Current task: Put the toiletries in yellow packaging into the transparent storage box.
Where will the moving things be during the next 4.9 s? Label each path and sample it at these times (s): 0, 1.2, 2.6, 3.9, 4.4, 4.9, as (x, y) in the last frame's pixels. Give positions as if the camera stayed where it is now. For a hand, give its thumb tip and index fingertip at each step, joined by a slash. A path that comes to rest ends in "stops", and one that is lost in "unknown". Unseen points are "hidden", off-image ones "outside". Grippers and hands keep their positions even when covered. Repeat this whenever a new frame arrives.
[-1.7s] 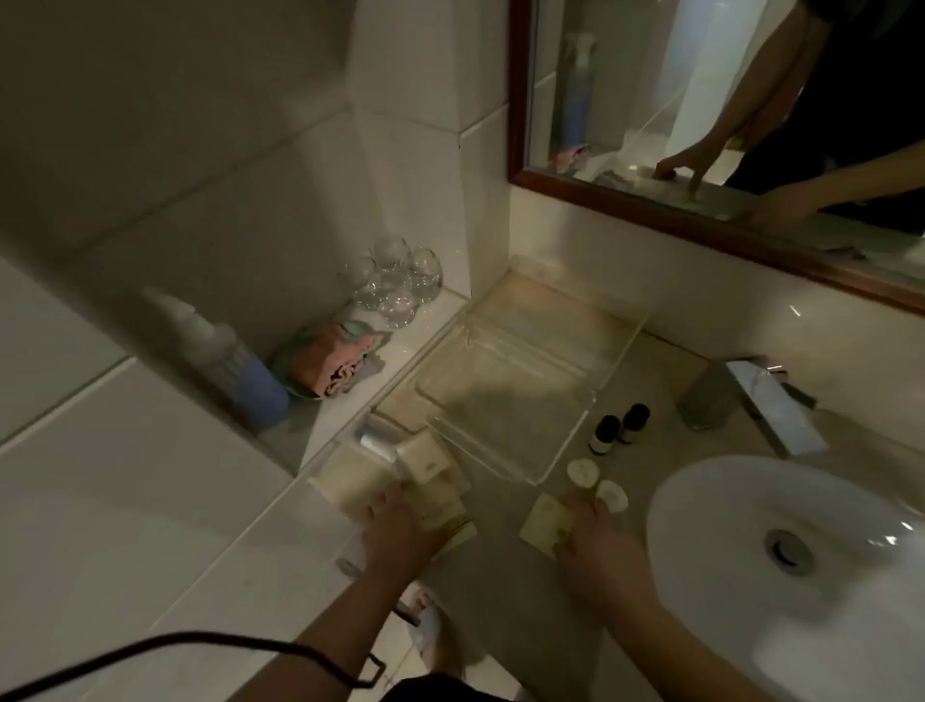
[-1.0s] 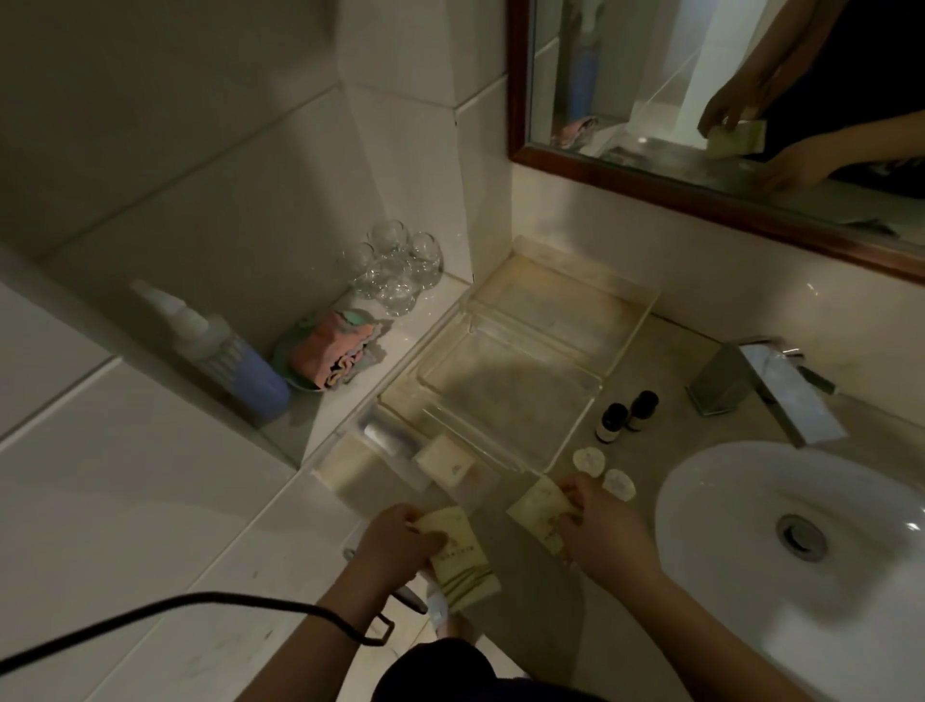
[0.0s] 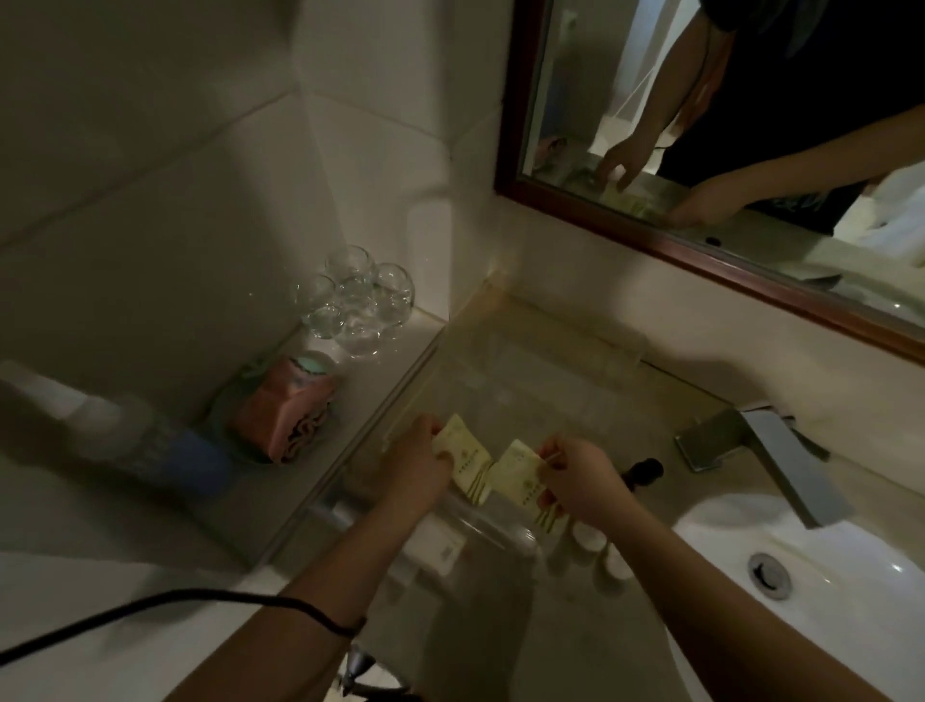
square yellow sachet: (462, 457) (445, 444) (464, 459) stops
square yellow sachet: (528, 482) (499, 484) (513, 491) stops
razor in translucent packet: (358, 533) (358, 533) (380, 562) (417, 509) (472, 481) (475, 455)
small cream packet with barcode: (435, 546) (435, 546) (430, 553) (520, 487) (543, 489) (539, 470)
left hand: (446, 454)/(445, 433) (472, 489)/(478, 450) (353, 558)/(373, 511) (430, 458)/(433, 465) (469, 421)/(475, 428) (456, 423)/(461, 426)
right hand: (545, 465)/(537, 462) (520, 499)/(511, 464) (444, 585)/(440, 532) (519, 507)/(508, 493) (534, 500)/(524, 489) (529, 487)/(521, 483)

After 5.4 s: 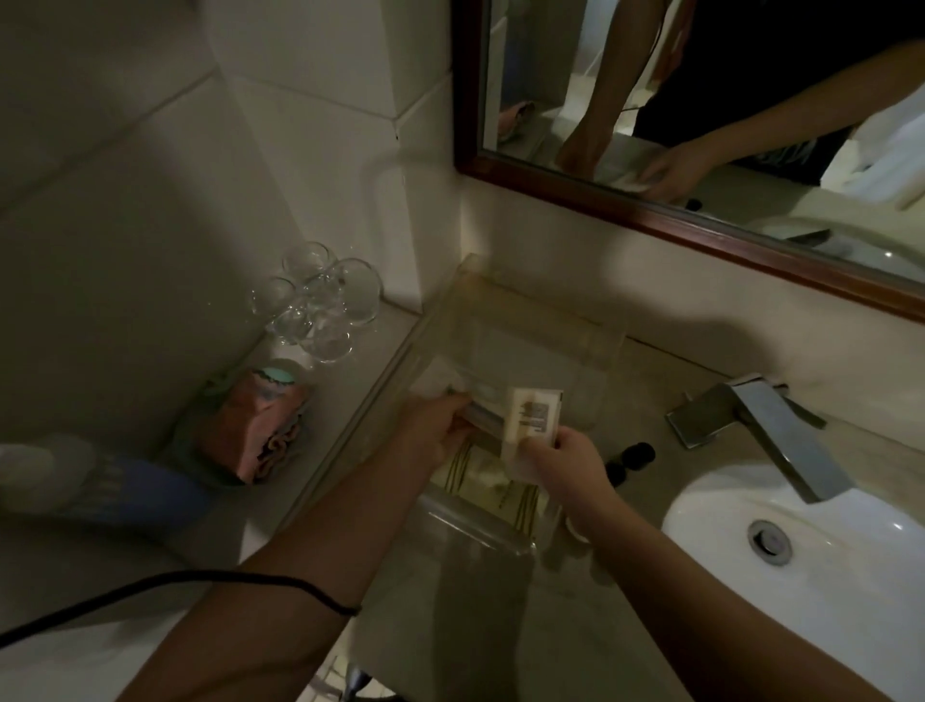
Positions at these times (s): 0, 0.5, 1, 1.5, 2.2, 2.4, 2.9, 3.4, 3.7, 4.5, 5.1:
razor in translucent packet: (465, 408) (466, 407) (469, 397) (461, 401) (459, 390) (455, 389) (459, 406) (478, 421) (495, 428) (489, 416) (488, 419)
small cream packet with barcode: (530, 424) (519, 419) (528, 410) (522, 412) (511, 419) (505, 423) (516, 415) (541, 422) (550, 422) (539, 457) (528, 424)
left hand: (474, 399)/(472, 398) (460, 385)/(445, 378) (479, 390)/(478, 386) (462, 394)/(462, 385) (473, 388)/(481, 384) (481, 397)/(488, 395) (438, 397)/(415, 371) (482, 450)/(481, 403) (484, 435)/(487, 415) (478, 416)/(484, 406) (476, 432)/(488, 419)
right hand: (525, 440)/(520, 434) (516, 433)/(507, 429) (519, 418)/(514, 413) (517, 421)/(509, 417) (503, 428)/(496, 427) (497, 433)/(491, 431) (514, 426)/(506, 427) (536, 435)/(524, 431) (549, 439)/(536, 435) (557, 466)/(558, 432) (550, 431)/(555, 442)

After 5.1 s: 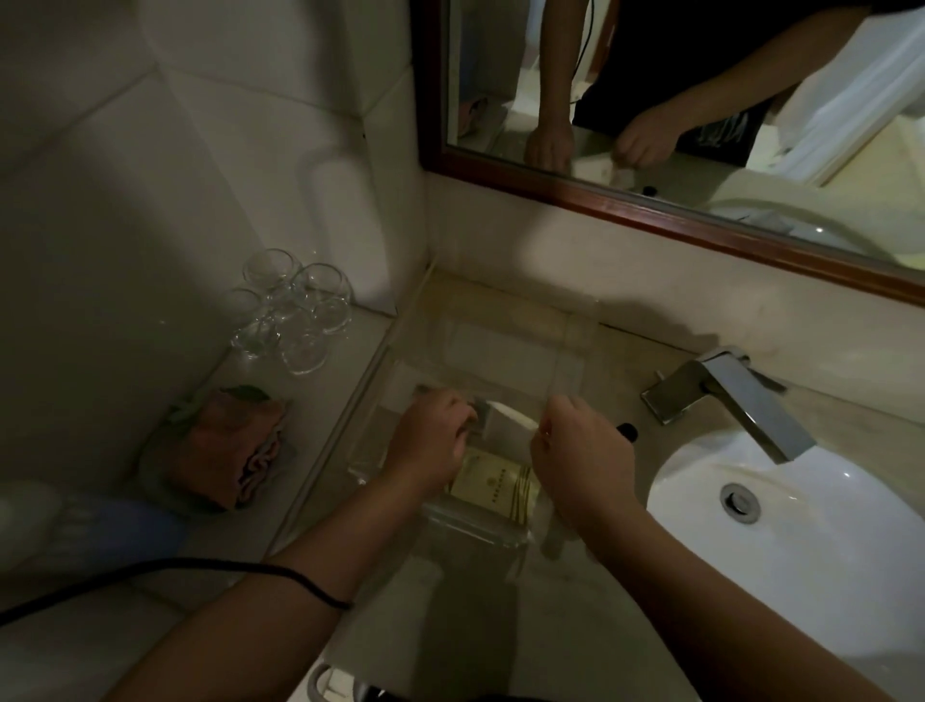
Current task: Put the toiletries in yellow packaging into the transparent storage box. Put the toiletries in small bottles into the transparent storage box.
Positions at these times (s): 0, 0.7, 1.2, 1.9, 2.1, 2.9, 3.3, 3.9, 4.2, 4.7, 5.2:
small cream packet with barcode: (515, 417) (506, 441) (425, 402) (423, 390) stops
round white soap: hidden hidden hidden hidden hidden (599, 522) (600, 520) (539, 477) (524, 449) (532, 446) hidden
round white soap: hidden hidden hidden hidden (620, 532) (615, 532) (616, 534) (603, 497) (554, 424) (536, 410) hidden
left hand: (463, 430)/(473, 416) (456, 444)/(460, 397) (386, 432)/(396, 397) (414, 445)/(410, 391) (441, 448)/(440, 396) (586, 515)/(584, 502) (591, 503)/(582, 496) (551, 486)/(525, 453) (522, 445)/(507, 433) (535, 452)/(523, 440) (526, 452)/(516, 443)
right hand: (539, 422)/(544, 432) (520, 456)/(521, 459) (437, 409)/(443, 405) (430, 431)/(428, 408) (489, 440)/(484, 419) (604, 543)/(608, 507) (609, 529)/(609, 517) (579, 511)/(592, 476) (541, 434)/(554, 408) (528, 418)/(548, 408) (537, 419)/(538, 415)

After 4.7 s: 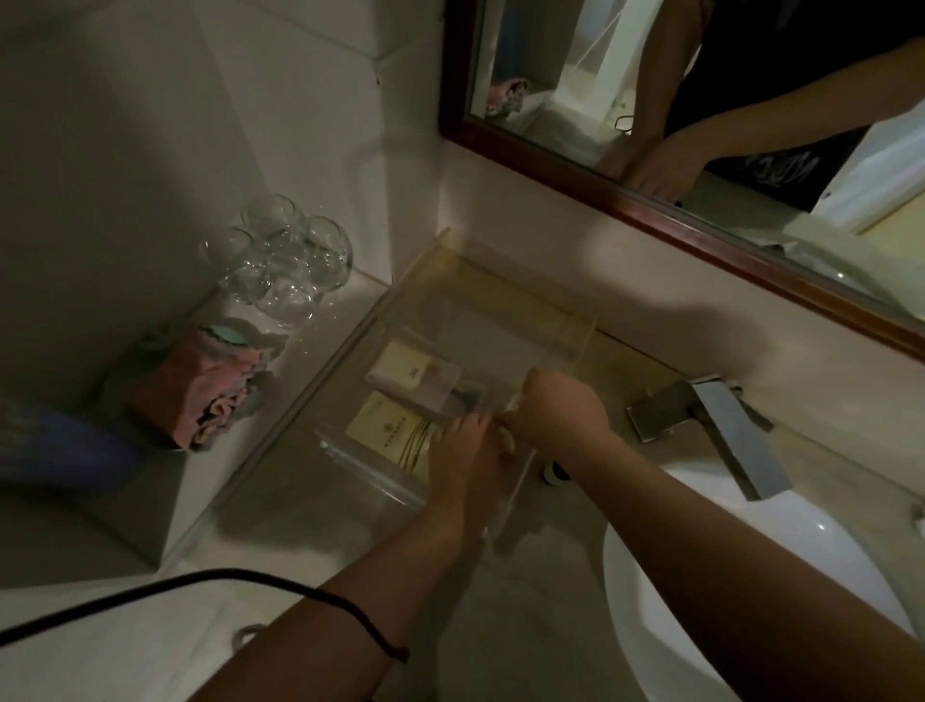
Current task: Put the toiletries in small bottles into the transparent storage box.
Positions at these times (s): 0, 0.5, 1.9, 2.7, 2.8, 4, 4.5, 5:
round white soap: (515, 404) hidden (516, 425) stops
small dark bottle with white label: (556, 472) hidden (569, 464) (398, 413) (405, 423) (412, 402) stops
small dark bottle with white label: (594, 447) (594, 447) (590, 446) (464, 475) (442, 477) (444, 422) stops
left hand: (507, 446)/(497, 433) (497, 445)/(489, 434) (567, 479)/(568, 463) (387, 429)/(399, 401) (393, 439)/(410, 414) (394, 425)/(400, 409) (394, 460)/(393, 454) (390, 451)/(389, 443)
right hand: (505, 410)/(528, 404) (515, 413)/(516, 409) (584, 454)/(584, 431) (458, 486)/(457, 475) (437, 487)/(439, 483) (455, 426)/(454, 410) (424, 412)/(430, 397) (427, 419)/(432, 402)

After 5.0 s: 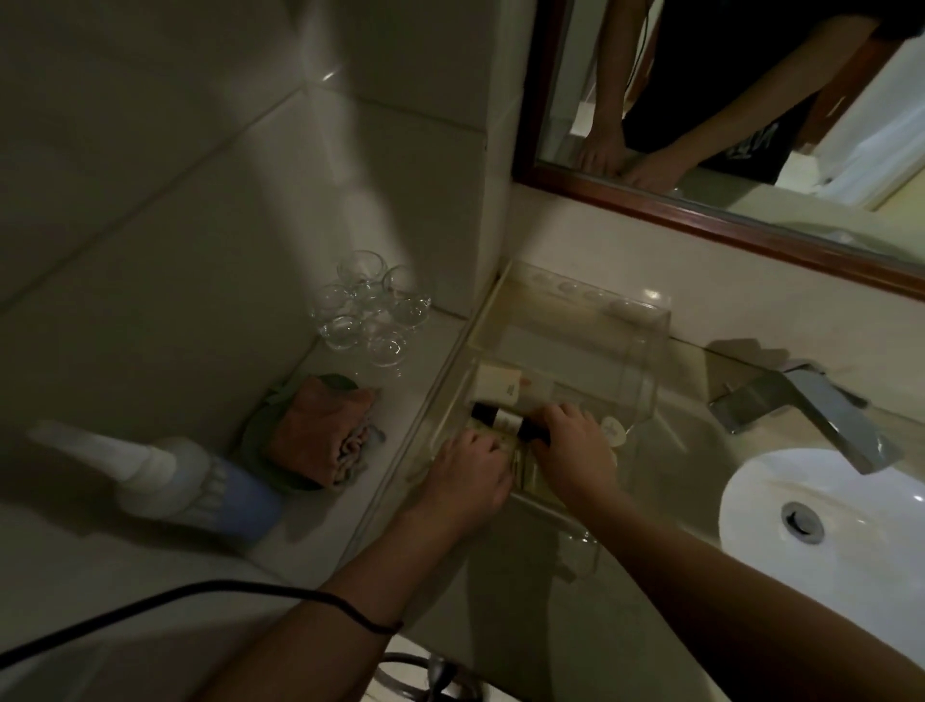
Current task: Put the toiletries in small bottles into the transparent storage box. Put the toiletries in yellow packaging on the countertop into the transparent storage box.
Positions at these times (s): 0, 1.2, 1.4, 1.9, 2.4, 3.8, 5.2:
small dark bottle with white label: (536, 433) (556, 440) stops
square yellow sachet: hidden outside outside outside outside outside (499, 451)
square yellow sachet: hidden outside outside outside outside outside (542, 474)
left hand: (509, 468)/(502, 462) outside outside outside outside outside (507, 476)/(508, 457)
right hand: (534, 435)/(534, 419) outside outside outside outside outside (549, 517)/(537, 478)

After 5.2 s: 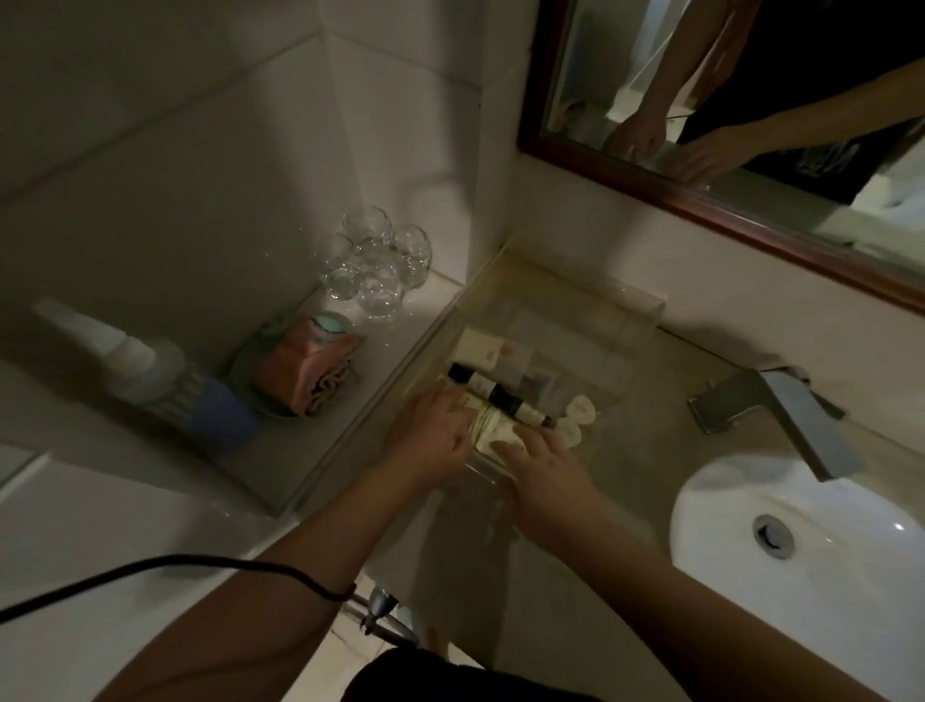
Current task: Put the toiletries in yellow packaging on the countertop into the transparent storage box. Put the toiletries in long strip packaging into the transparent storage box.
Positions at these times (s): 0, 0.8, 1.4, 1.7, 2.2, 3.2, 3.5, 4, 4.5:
square yellow sachet: (504, 439) (512, 441) (524, 452) stops
long yellow packet: outside outside outside outside outside outside outside outside (727, 685)
left hand: (467, 433)/(475, 418) (465, 443)/(476, 422) (459, 442)/(464, 425) (563, 496)/(566, 462) outside outside outside outside outside
right hand: (497, 474)/(496, 439) (483, 484)/(494, 446) (533, 499)/(553, 465) (614, 562)/(636, 521) outside outside outside outside outside

